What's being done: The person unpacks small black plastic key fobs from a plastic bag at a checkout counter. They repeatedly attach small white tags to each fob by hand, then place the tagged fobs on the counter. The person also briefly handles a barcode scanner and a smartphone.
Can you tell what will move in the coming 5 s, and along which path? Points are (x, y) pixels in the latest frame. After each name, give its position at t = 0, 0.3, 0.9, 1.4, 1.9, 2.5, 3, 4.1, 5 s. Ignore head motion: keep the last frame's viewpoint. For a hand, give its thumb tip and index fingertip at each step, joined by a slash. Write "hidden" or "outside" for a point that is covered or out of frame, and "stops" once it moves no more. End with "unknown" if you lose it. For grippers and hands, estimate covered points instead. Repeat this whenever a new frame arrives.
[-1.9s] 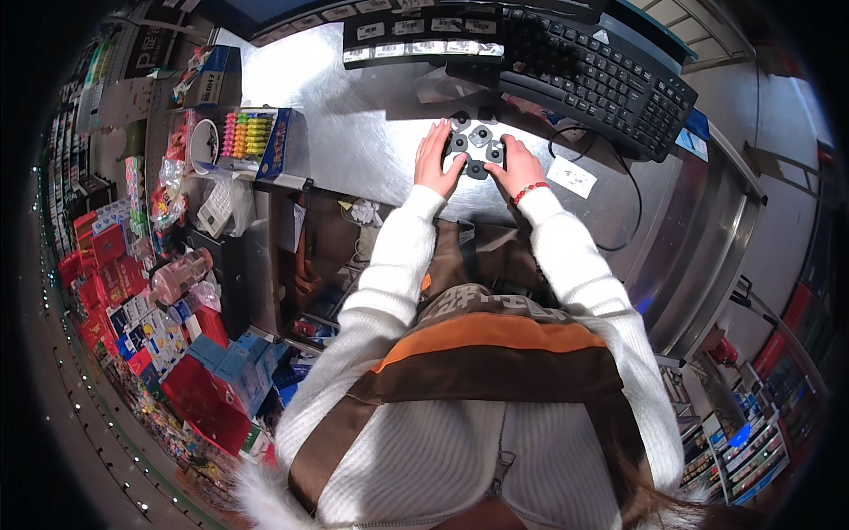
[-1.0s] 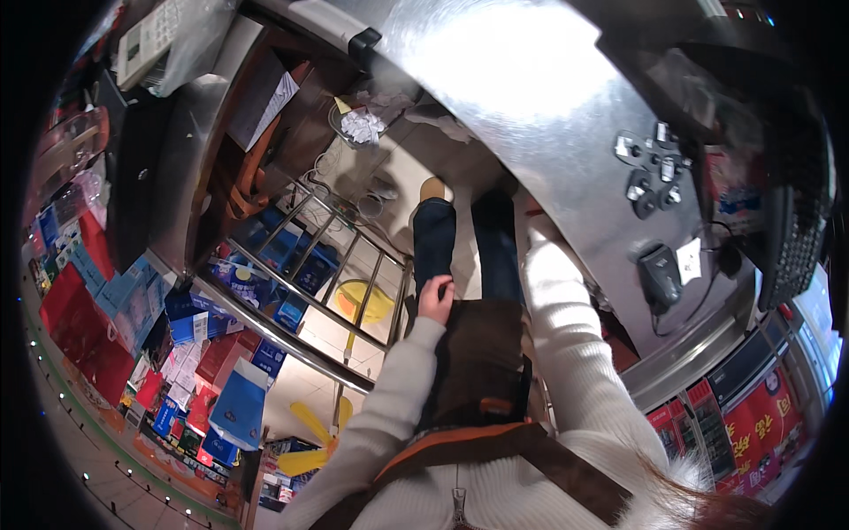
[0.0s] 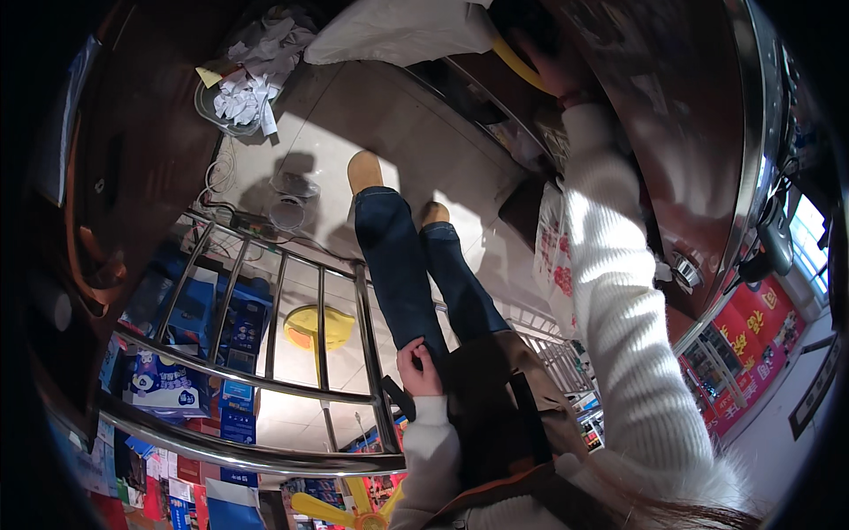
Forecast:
handful of black plastic fobs: hidden hidden hidden hidden (531, 119) (447, 219) (517, 242) (536, 320) (773, 216)
black and white plastic fob: hidden hidden hidden hidden hidden (389, 113) (389, 113) (323, 264) hidden
left hand: (421, 346)/(421, 340) (415, 347)/(415, 341) (413, 345)/(414, 340) (414, 342)/(414, 336) (409, 321)/(405, 312) (400, 212)/(423, 193) (412, 158)/(410, 127) (324, 223)/(329, 219) (755, 139)/(759, 100)
right hand: (504, 35)/(509, 9) (523, 43)/(531, 18) (518, 53)/(523, 31) (525, 61)/(519, 48) (563, 78)/(554, 76) (443, 195)/(432, 206) (516, 211)/(507, 224) (528, 252)/(515, 289) (787, 191)/(780, 189)

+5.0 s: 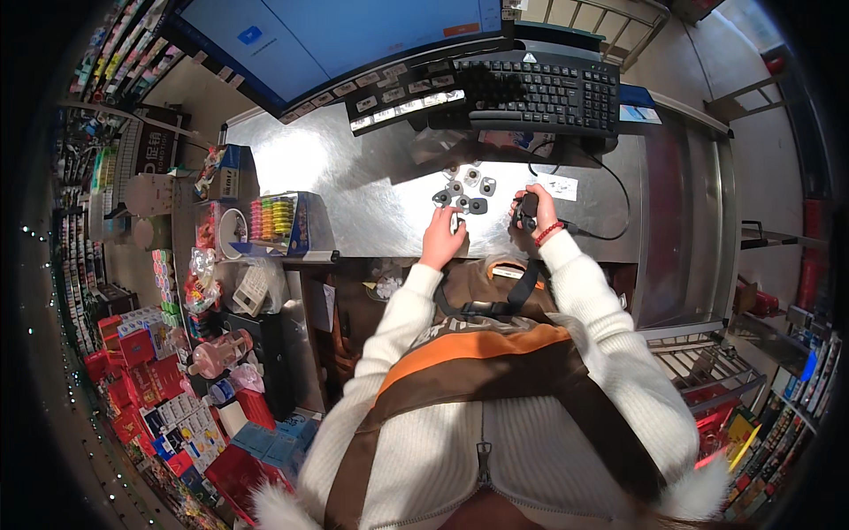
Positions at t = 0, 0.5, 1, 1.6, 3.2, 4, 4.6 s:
black and white plastic fob: (455, 221) (451, 197) (447, 173) (477, 210) hidden hidden hidden
black square plastic fob: hidden hidden hidden hidden (503, 231) (493, 254) (493, 264)
pile of tagged black fobs: (464, 191) (449, 184) (419, 190) stops
left hand: (464, 225)/(457, 212) (489, 184)/(478, 164) (455, 177)/(448, 167) (477, 190)/(486, 182) (498, 236)/(493, 238) (488, 256)/(489, 263) (485, 263)/(490, 269)
right hand: (528, 184)/(518, 195) (525, 177)/(514, 186) (474, 165)/(483, 166) (488, 199)/(487, 189) (514, 241)/(519, 232) (506, 265)/(503, 258) (501, 270)/(502, 263)

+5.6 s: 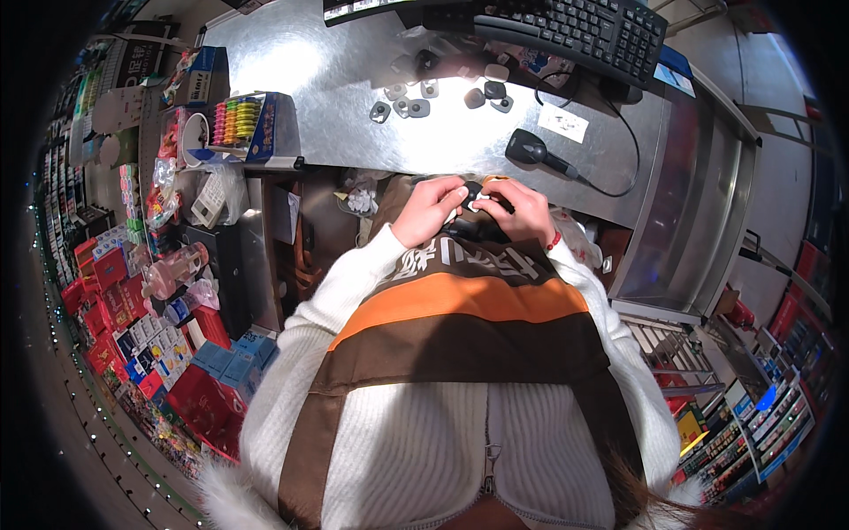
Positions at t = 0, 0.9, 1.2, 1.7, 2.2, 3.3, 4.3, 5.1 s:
right hand: (479, 202)/(486, 193) (480, 202)/(487, 196) (481, 200)/(487, 195) (480, 201)/(485, 193) (487, 195)/(489, 187) (496, 193)/(494, 186) (498, 194)/(503, 188) (500, 200)/(500, 192)

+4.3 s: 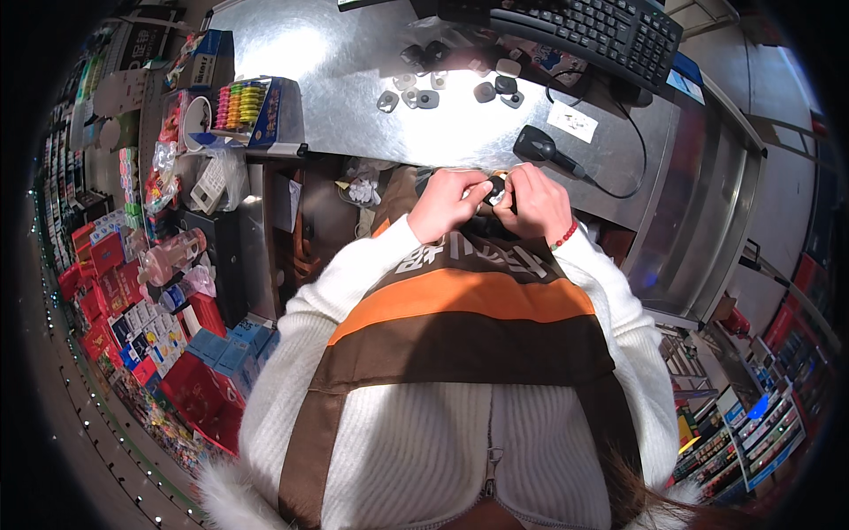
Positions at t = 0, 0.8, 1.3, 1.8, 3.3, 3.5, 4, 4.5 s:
black and white plastic fob: hidden hidden (464, 204) (458, 199) (457, 124) (483, 134) (464, 135) (420, 105)
left hand: (490, 188)/(481, 193) (485, 182)/(485, 194) (485, 183)/(488, 196) (478, 177)/(483, 190) (441, 97)/(471, 94) (463, 102)/(504, 98) (471, 139)/(476, 115) (431, 108)/(417, 101)
right hand: (506, 189)/(511, 184) (508, 196)/(508, 188) (507, 207)/(506, 192) (509, 204)/(507, 191) (540, 124)/(542, 114) (492, 152)/(502, 132) (504, 137)/(503, 130) (471, 84)/(481, 75)

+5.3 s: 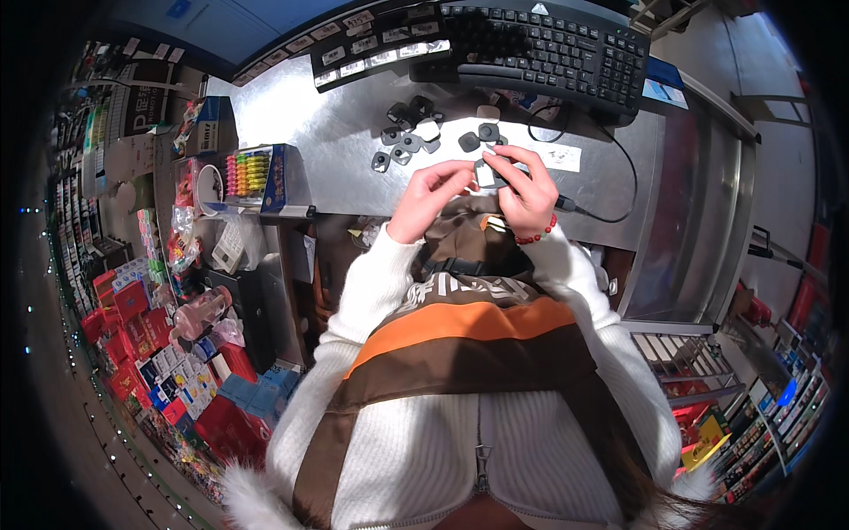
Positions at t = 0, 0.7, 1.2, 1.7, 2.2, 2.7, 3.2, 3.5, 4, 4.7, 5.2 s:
black square plastic fob: (484, 174) (468, 180) (463, 183) (473, 195) (462, 186) (430, 150) hidden hidden hidden hidden hidden
black square plastic fob: (468, 142) (468, 142) (468, 142) (468, 142) (468, 142) (468, 142) (469, 144) (478, 154) (468, 194) (458, 197) (438, 186)
left hand: (463, 176)/(475, 172) (455, 200)/(453, 188) (452, 205)/(451, 192) (452, 205)/(458, 197) (445, 188)/(449, 180) (426, 152)/(419, 144) (475, 156)/(471, 134) (465, 156)/(473, 149) (461, 200)/(465, 180) (480, 187)/(465, 184) (438, 178)/(433, 179)
right hand: (510, 183)/(489, 152) (471, 202)/(477, 185) (470, 201)/(474, 187) (473, 206)/(474, 203) (519, 187)/(524, 183) (563, 151)/(570, 151) (556, 153)/(556, 150) (508, 170)/(511, 158) (483, 208)/(494, 184) (493, 179)/(496, 177) (473, 204)/(474, 199)

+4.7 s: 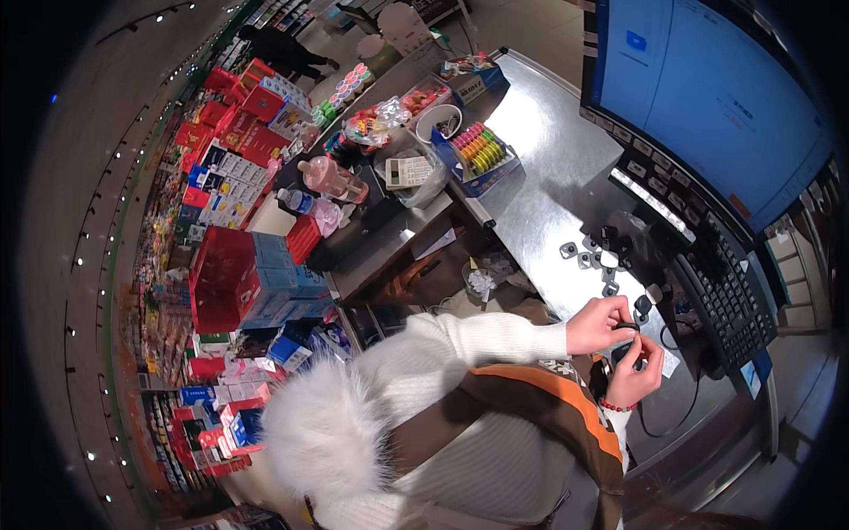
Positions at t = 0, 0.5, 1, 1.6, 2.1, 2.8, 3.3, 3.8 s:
black square plastic fob: (626, 330) (631, 314) (606, 289) hidden hidden hidden hidden hidden
black square plastic fob: (643, 305) (643, 305) (643, 305) (643, 305) (636, 314) (644, 351) (644, 350) (632, 286)
left hand: (629, 335)/(624, 325) (619, 306)/(613, 303) (605, 276)/(606, 275) (601, 272)/(613, 256) (623, 303)/(631, 290) (630, 355)/(646, 342) (630, 351)/(638, 341) (621, 289)/(623, 289)
right hand: (640, 338)/(642, 339) (620, 341)/(627, 339) (661, 358)/(665, 367) (647, 327)/(661, 319) (638, 319)/(639, 304) (652, 360)/(661, 357) (655, 356)/(658, 358) (632, 364)/(639, 366)

